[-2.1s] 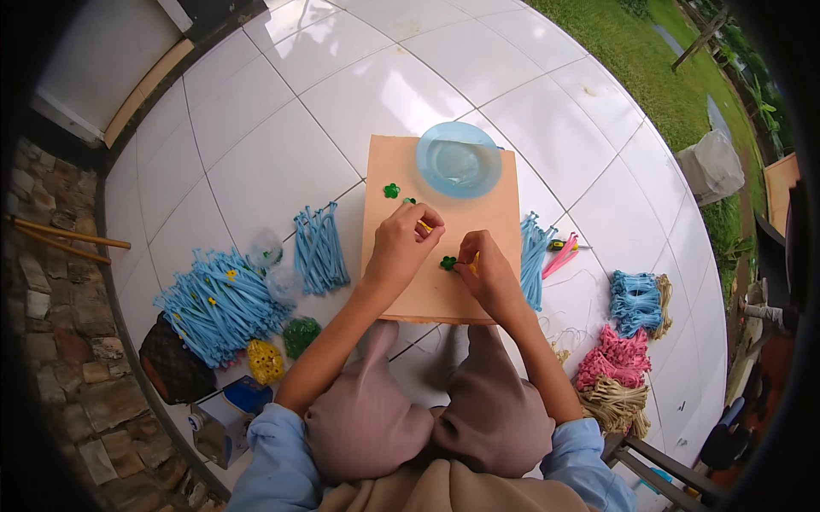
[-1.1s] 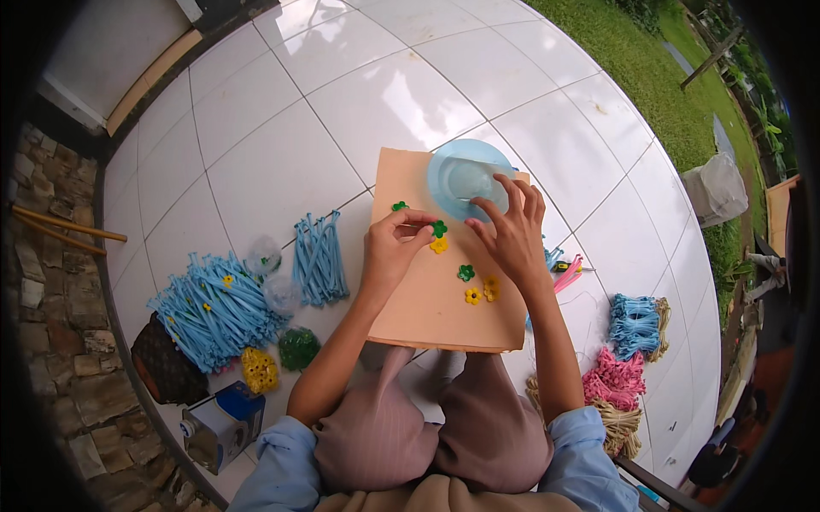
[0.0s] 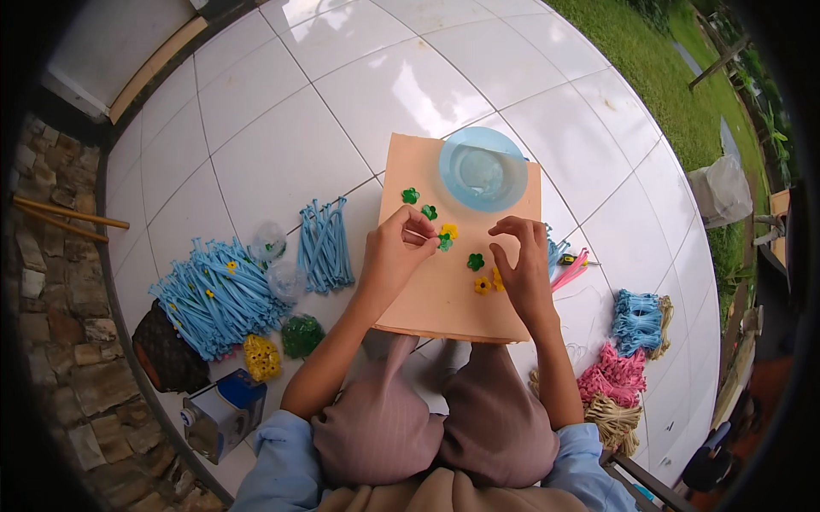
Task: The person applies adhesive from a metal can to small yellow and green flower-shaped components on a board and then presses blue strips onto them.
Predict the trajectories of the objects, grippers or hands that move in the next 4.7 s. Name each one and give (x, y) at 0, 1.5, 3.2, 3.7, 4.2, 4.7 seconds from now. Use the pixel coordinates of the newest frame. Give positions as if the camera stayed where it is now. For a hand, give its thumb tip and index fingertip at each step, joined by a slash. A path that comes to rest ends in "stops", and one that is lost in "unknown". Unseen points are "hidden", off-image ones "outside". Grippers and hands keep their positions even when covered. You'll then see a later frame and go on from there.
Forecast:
green plastic flower: (475, 261) (457, 207) (472, 235) stops
yellow plastic flower: (482, 285) (482, 285) (488, 251) (453, 213) (457, 208) (467, 206)
left hand: (436, 239)/(428, 229) (448, 212)/(443, 208) (473, 244)/(470, 247) (442, 212)/(443, 205) (448, 211)/(449, 199) (458, 212)/(458, 200)
right hand: (498, 248)/(504, 226) (509, 227)/(490, 204) (499, 260)/(513, 245) (485, 216)/(493, 192) (496, 210)/(502, 188) (476, 243)/(478, 216)

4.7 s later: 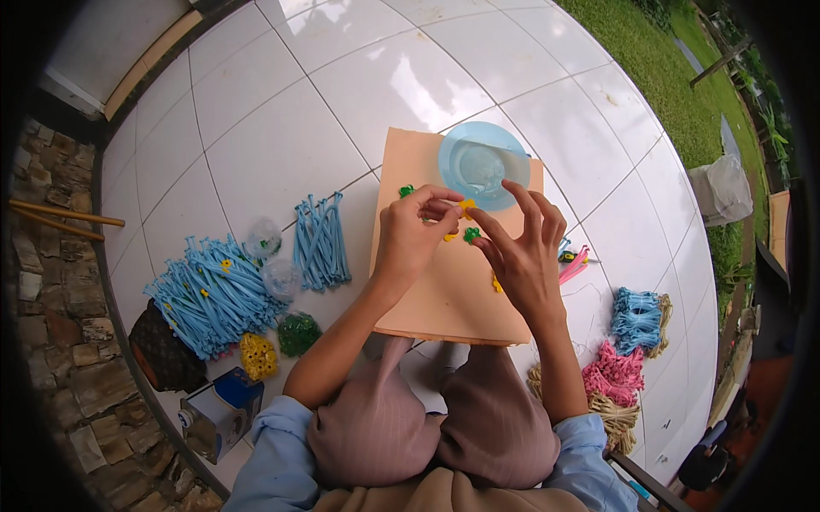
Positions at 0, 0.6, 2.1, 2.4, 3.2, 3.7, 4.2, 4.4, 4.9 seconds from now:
yellow plastic flower: (496, 278) (501, 273) (460, 221) (463, 217) (465, 259) stops
yellow plastic flower: (497, 287) (497, 287) (497, 287) (498, 284) (501, 279) (481, 235) (455, 216) stops
left hand: (459, 211)/(458, 198) (455, 215)/(453, 212) (450, 224)/(445, 219) (454, 218)/(448, 217) (460, 259)/(454, 251) (474, 248)/(470, 233) (442, 222)/(441, 207) (441, 219)/(441, 205) (447, 222)/(449, 209)
right hand: (477, 243)/(479, 216) (511, 278)/(517, 257) (515, 211)/(499, 188) (498, 241)/(481, 223) (510, 281)/(513, 254) (501, 233)/(505, 204) (515, 204)/(496, 188) (520, 217)/(504, 193) (492, 237)/(477, 223)

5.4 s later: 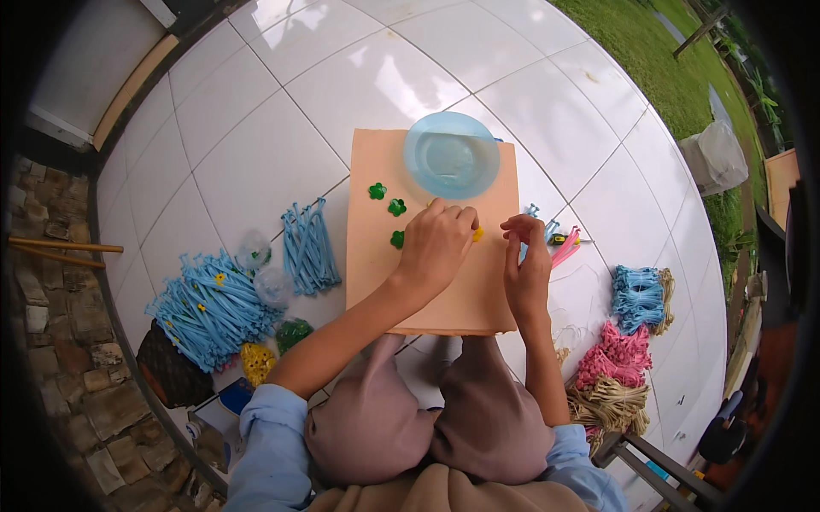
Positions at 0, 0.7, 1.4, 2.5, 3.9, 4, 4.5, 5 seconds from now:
light blue forked strap: hidden hidden hidden hidden (297, 312) (393, 324) (410, 380) (326, 384)
left hand: (470, 230)/(468, 225) (240, 339)/(243, 333) (310, 306)/(311, 301) (309, 247)/(310, 245) (310, 362)/(343, 321) (377, 376)/(390, 339) (351, 351)/(352, 330) (373, 374)/(327, 336)
right hand: (513, 236)/(512, 222) (572, 299)/(593, 287) (343, 290)/(348, 267) (322, 247)/(340, 214) (377, 359)/(509, 153) (457, 383)/(584, 165) (656, 417)/(719, 209) (663, 344)/(662, 195)

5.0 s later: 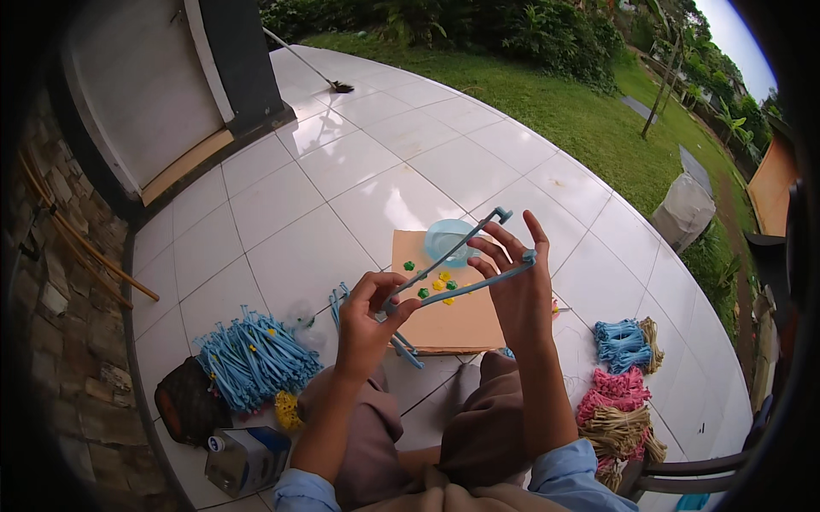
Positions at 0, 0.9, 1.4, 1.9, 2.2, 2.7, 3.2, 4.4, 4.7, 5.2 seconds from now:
green plastic flower: (423, 293) (423, 293) (423, 293) (423, 293) (423, 293) (423, 293) (411, 284) (413, 289) (432, 267) (408, 272)
light blue forked strap: (400, 302) (375, 287) (390, 291) (399, 309) (343, 287) (338, 285) (335, 291) (373, 286) stops
light blue forked strap: (405, 349) (441, 339) (403, 351) (390, 360) (375, 360) (358, 341) hidden hidden hidden hidden
left hand: (420, 304)/(400, 286) (365, 266)/(388, 269) (388, 277)/(398, 305) (398, 298)/(396, 328) (348, 270)/(356, 299) (336, 272)/(347, 295) (360, 274)/(354, 294) (390, 280)/(385, 283) (379, 279)/(380, 279) (380, 278)/(366, 283)
right hand: (523, 242)/(526, 211) (513, 260)/(520, 221) (483, 250)/(512, 212) (493, 252)/(546, 206) (477, 254)/(502, 208) (431, 299)/(418, 269) (423, 292)/(419, 249) (420, 290)/(434, 255) (441, 272)/(464, 240) (422, 275)/(448, 256)

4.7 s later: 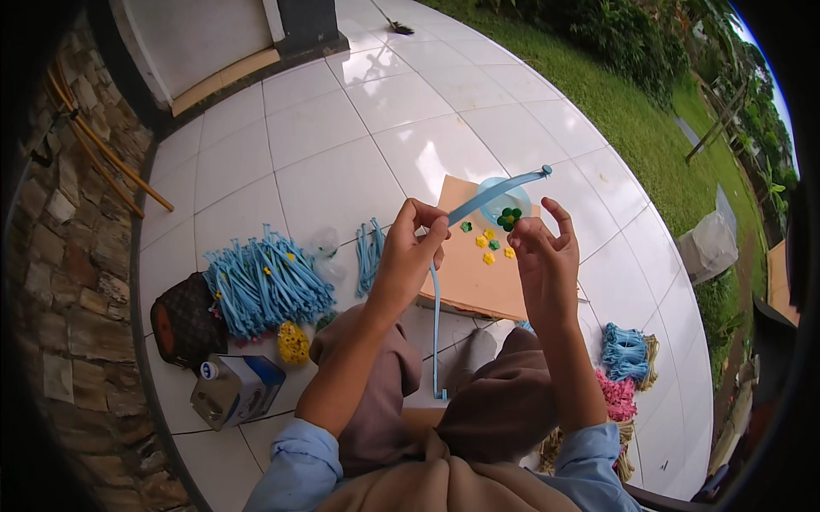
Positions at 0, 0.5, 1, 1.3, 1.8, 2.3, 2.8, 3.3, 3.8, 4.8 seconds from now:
green plastic flower: (510, 219) (482, 215) (479, 212) (481, 212) (481, 213) (478, 212) (478, 214) (487, 217) stops
light blue forked strap: (438, 228) (442, 224) (447, 228) (450, 230) (451, 230) (448, 228) (453, 229) (465, 232) stops
right hand: (519, 226)/(539, 201) (500, 224)/(518, 212) (495, 221)/(521, 214) (495, 221)/(521, 213) (494, 219)/(520, 211) (504, 213)/(516, 206) (486, 214)/(528, 191) (489, 212)/(537, 191) (482, 215)/(529, 186) (487, 210)/(530, 177)

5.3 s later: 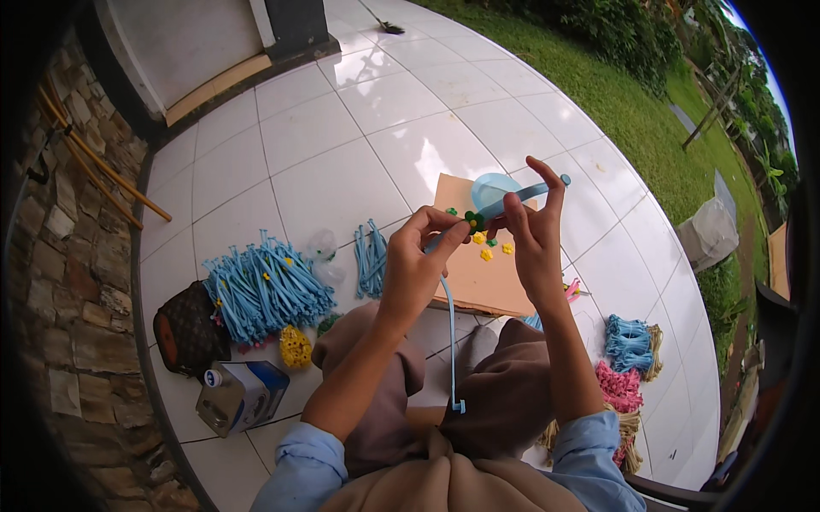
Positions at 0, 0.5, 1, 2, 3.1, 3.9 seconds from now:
right hand: (483, 207)/(526, 168) (475, 224)/(518, 169) (514, 215)/(540, 183) (500, 201)/(530, 182) (492, 197)/(536, 173) (489, 211)/(541, 176)

